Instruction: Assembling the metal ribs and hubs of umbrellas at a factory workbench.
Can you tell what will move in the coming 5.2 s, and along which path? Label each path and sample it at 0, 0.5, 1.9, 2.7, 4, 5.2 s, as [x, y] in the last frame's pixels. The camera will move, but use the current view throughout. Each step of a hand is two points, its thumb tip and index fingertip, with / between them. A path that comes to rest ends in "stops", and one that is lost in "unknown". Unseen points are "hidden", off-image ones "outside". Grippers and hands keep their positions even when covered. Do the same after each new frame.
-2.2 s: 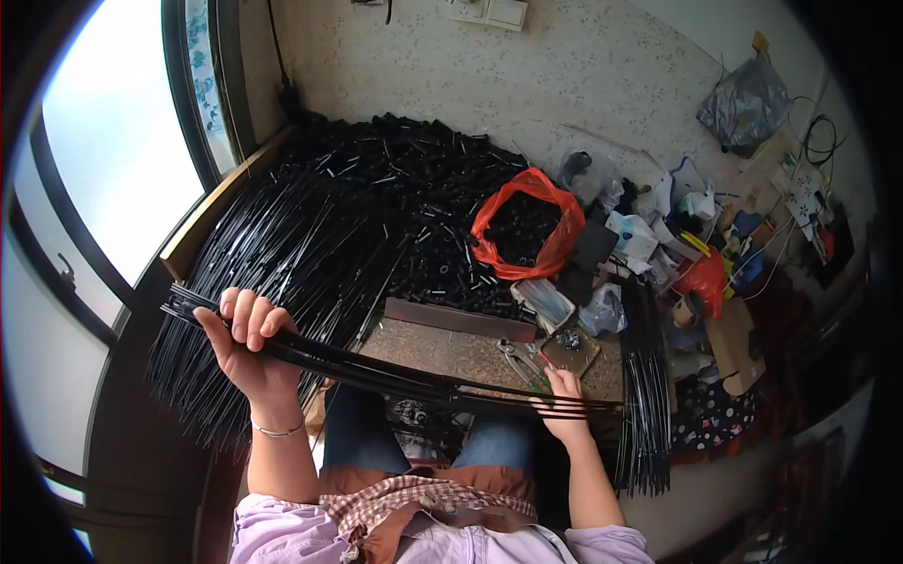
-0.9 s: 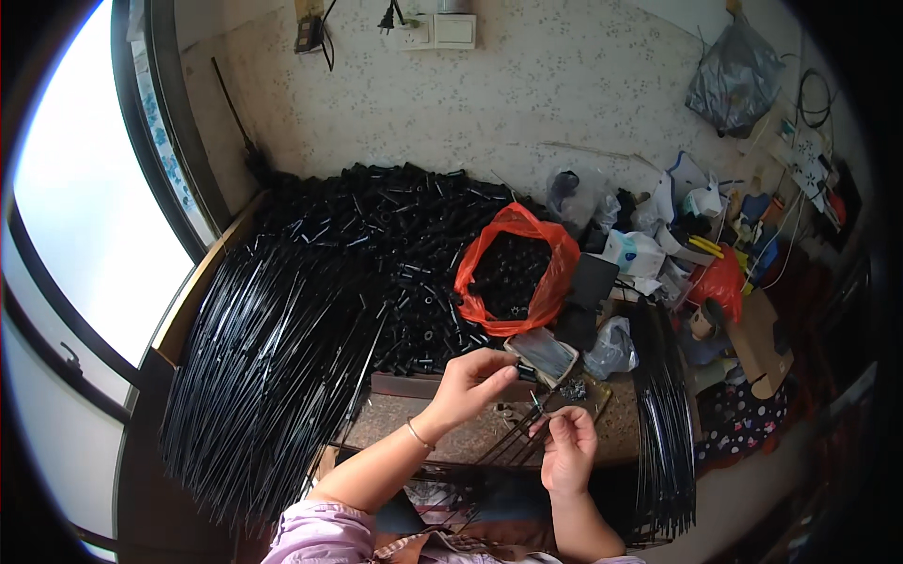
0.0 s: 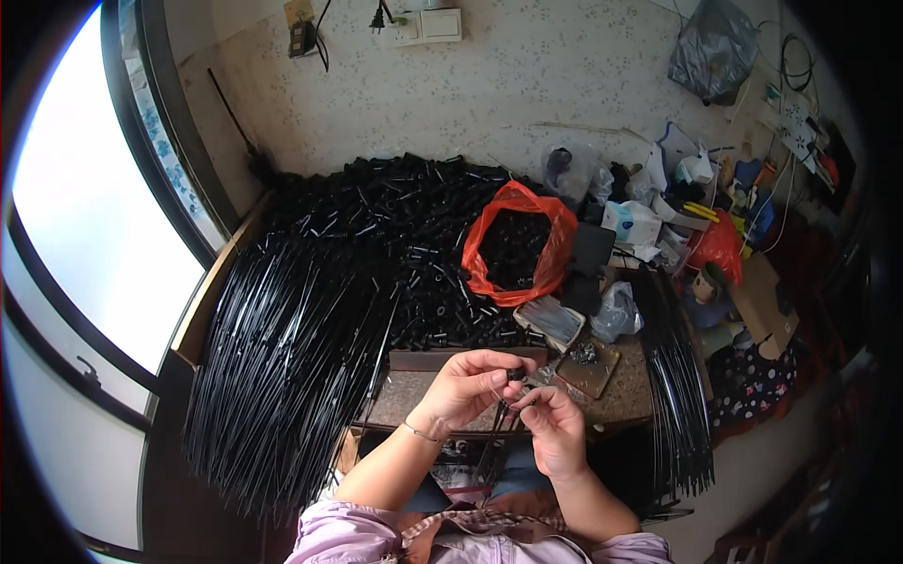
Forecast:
bundle of black umbrella ribs: [501, 423] [461, 489] [460, 471] [457, 509] [417, 491] [406, 462]
green-handled pincers: [553, 384] [553, 384] [553, 384] [553, 384] [488, 450] [496, 454]
black plastic umbrella hub: [515, 374] [471, 458] [485, 446] [450, 464] [402, 435] [400, 442]
left hand: [504, 374]/[516, 359] [454, 460]/[465, 451] [491, 462]/[477, 437] [446, 476]/[463, 465] [384, 423]/[421, 394] [455, 484]/[438, 421]
right hand: [533, 407]/[531, 398] [485, 462]/[491, 442] [498, 456]/[501, 446] [469, 481]/[489, 443] [532, 498]/[545, 490] [501, 506]/[506, 464]

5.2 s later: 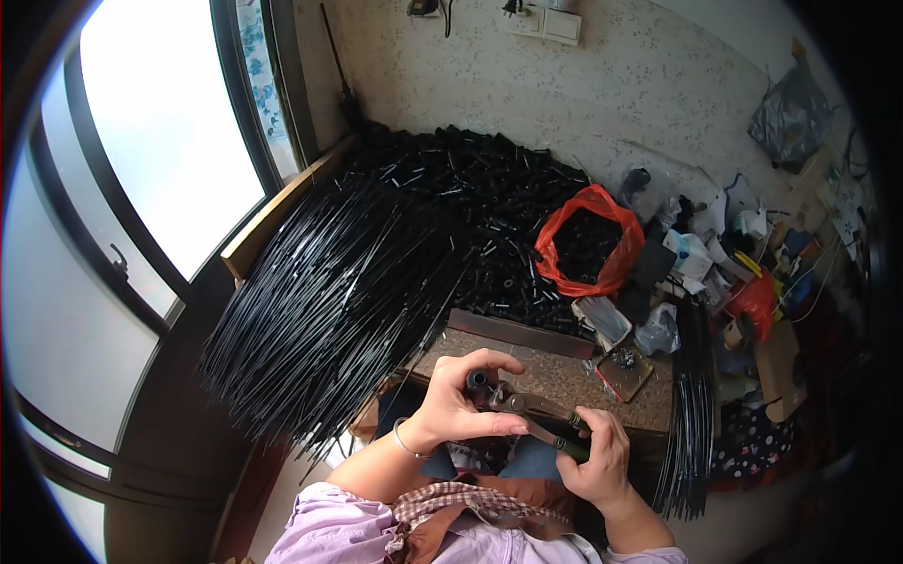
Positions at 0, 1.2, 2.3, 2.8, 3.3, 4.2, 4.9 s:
bundle of black umbrella ribs: [480, 402] [511, 404] [518, 423] [547, 421] [534, 429] [481, 392] [499, 393]
green-handled pincers: [543, 422] [537, 445] [643, 330] [646, 368] [645, 378] [579, 393] [550, 423]
black plastic umbrella hub: [480, 381] [515, 385] [513, 388] [550, 405] [534, 414] [477, 366] [502, 375]
left hand: [525, 430]/[518, 369] [554, 402]/[544, 385] [549, 408]/[549, 382] [587, 428]/[582, 369] [574, 441]/[565, 373] [523, 408]/[527, 332] [541, 387]/[530, 364]
right hand: [540, 472]/[555, 431] [522, 482]/[513, 479] [633, 360]/[643, 355] [575, 407]/[592, 394] [554, 423]/[577, 408] [560, 446]/[556, 441] [558, 455]/[558, 425]

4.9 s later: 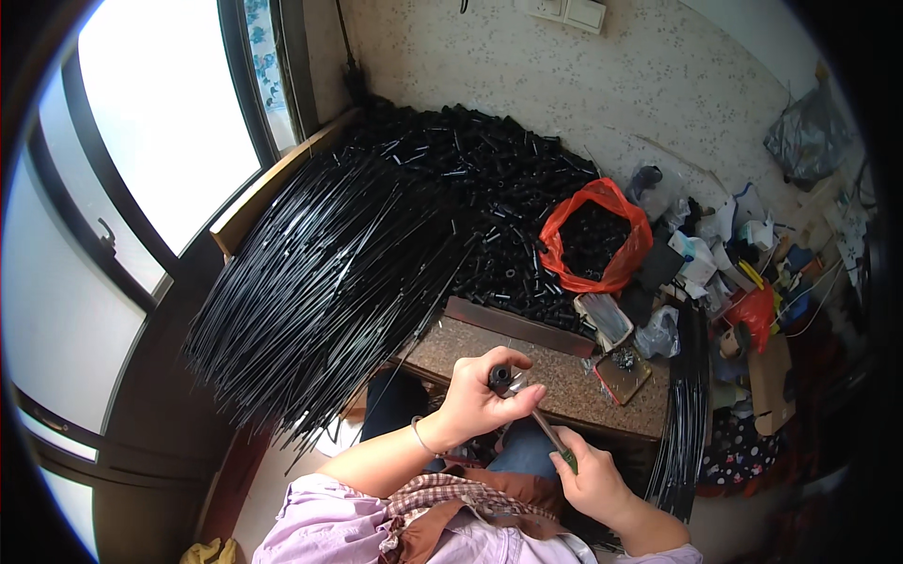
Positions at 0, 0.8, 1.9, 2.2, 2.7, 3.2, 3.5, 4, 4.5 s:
bundle of black umbrella ribs: [497, 395] [486, 397] [488, 404] [486, 404] [488, 405] [483, 422] [505, 411] [696, 418] [690, 407]
green-handled pincers: [547, 427] [528, 435] [530, 442] [526, 441] [551, 394] [567, 379] [589, 396] stops
black plastic umbrella hub: [501, 376] [484, 376] [481, 385] [478, 385] [489, 385] [459, 380] [409, 315] hidden hidden
left hand: [541, 391]/[531, 366] [541, 403]/[526, 373] [542, 408]/[514, 383] [538, 412]/[513, 387] [531, 390]/[530, 349] [494, 384]/[499, 362] [372, 312]/[467, 284] [409, 332]/[407, 324] [320, 285]/[316, 280]
right hand: [552, 459]/[553, 428] [525, 459]/[528, 422] [522, 465]/[528, 428] [521, 461]/[527, 424] [548, 426]/[561, 402] [563, 405]/[585, 390] [532, 449]/[551, 406] [707, 429]/[721, 419] [664, 413]/[676, 405]

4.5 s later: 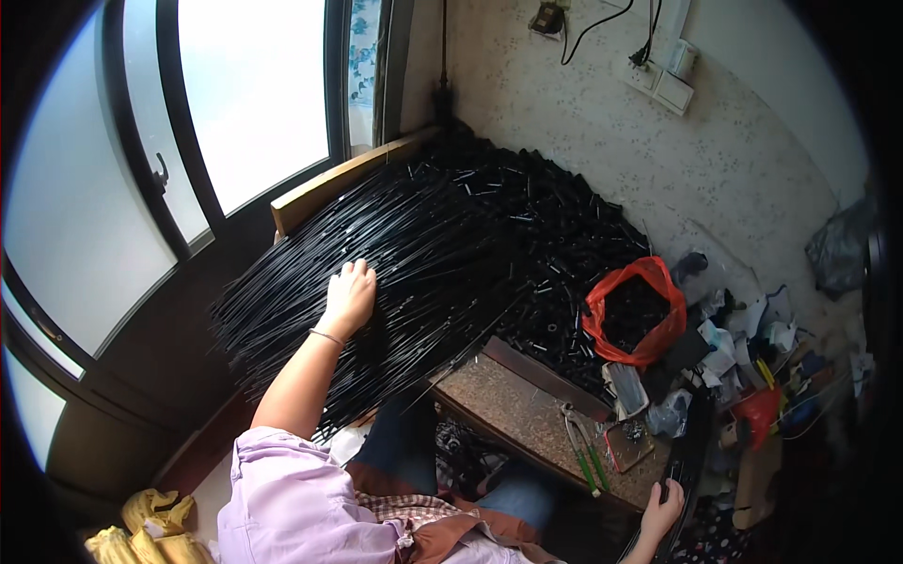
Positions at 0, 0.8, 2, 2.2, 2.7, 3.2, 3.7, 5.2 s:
bundle of black umbrella ribs: hidden [404, 195] [592, 340] [583, 413] [536, 433] [531, 435] [531, 416] [560, 402]
left hand: [369, 291]/[367, 285] [404, 212]/[386, 209] [605, 375]/[614, 372] [576, 449]/[579, 445] [523, 450]/[538, 437] [504, 467]/[521, 469] [506, 466]/[525, 463] [570, 438]/[583, 430]
right hand: [655, 488]/[667, 483] [578, 461]/[581, 446] [515, 462]/[522, 443] [570, 448]/[544, 433] [633, 365]/[589, 358] [581, 390]/[563, 394] [567, 391]/[553, 392] [628, 389]/[629, 387]

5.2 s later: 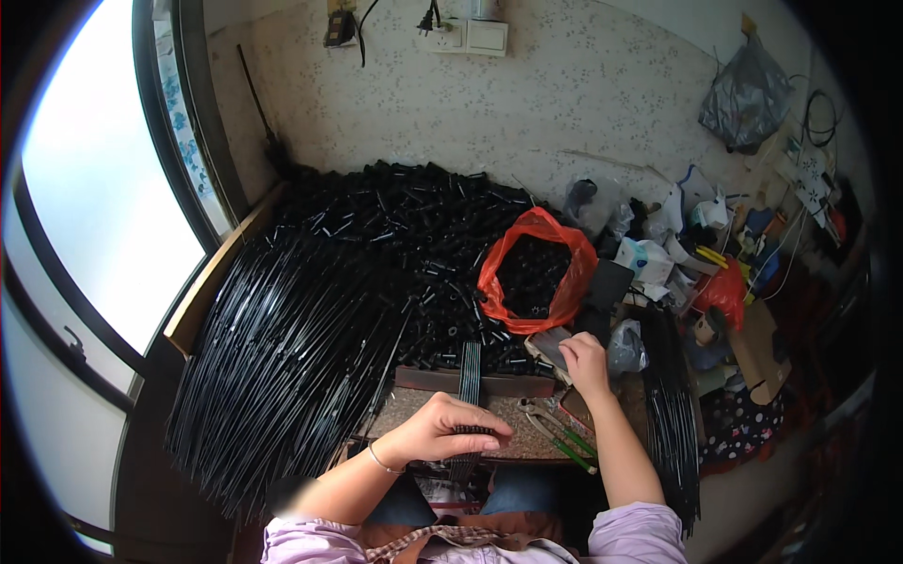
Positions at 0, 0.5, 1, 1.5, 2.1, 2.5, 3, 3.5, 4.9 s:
bundle of black umbrella ribs: [467, 416] [459, 419] [461, 417] [467, 411] [464, 440] [459, 433] [459, 449] stops
thin metal wire: hidden [513, 422] [511, 444] [476, 453] hidden hidden hidden hidden hidden
left hand: [494, 446]/[507, 432] [500, 439]/[507, 422] [511, 462]/[519, 439] [485, 467]/[490, 422] [449, 484]/[474, 441] [458, 484]/[469, 435] [457, 484]/[473, 436] stops
right hand: [560, 350]/[560, 348] [531, 432]/[521, 421] [527, 445]/[520, 435] [510, 462]/[493, 449] [560, 349]/[560, 345] [538, 352]/[537, 355] [502, 375]/[499, 371] [500, 378]/[495, 374] [538, 337]/[541, 335]

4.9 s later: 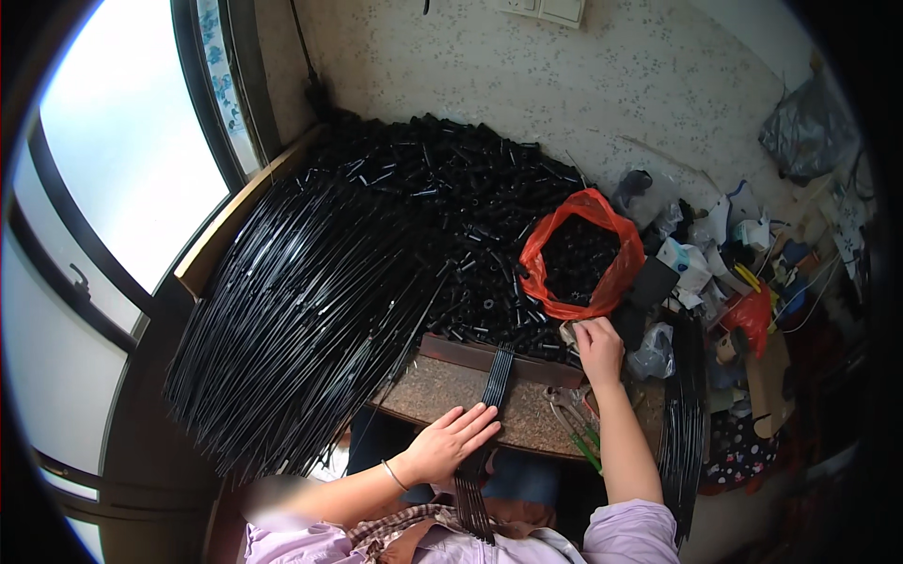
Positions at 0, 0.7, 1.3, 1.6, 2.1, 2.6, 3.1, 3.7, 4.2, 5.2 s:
bundle of black umbrella ribs: [480, 430] [481, 440] [479, 441] [479, 442] [479, 441] [483, 439] [541, 507] [450, 400] [610, 434] [501, 459]
left hand: [469, 470]/[499, 421] [468, 480]/[497, 431] [463, 484]/[497, 431] [461, 480]/[497, 431] [460, 479]/[497, 431] [486, 489]/[493, 430] [492, 490]/[510, 456] [427, 350]/[442, 370] [526, 539]/[548, 483] [497, 237]/[500, 228]
right hand: [578, 327]/[581, 325] [537, 363]/[532, 358] [536, 359]/[528, 354] [537, 360]/[528, 357] [557, 362]/[550, 358] [516, 446]/[501, 364] outside [504, 439]/[454, 433] [602, 427]/[571, 414] [515, 422]/[505, 418]

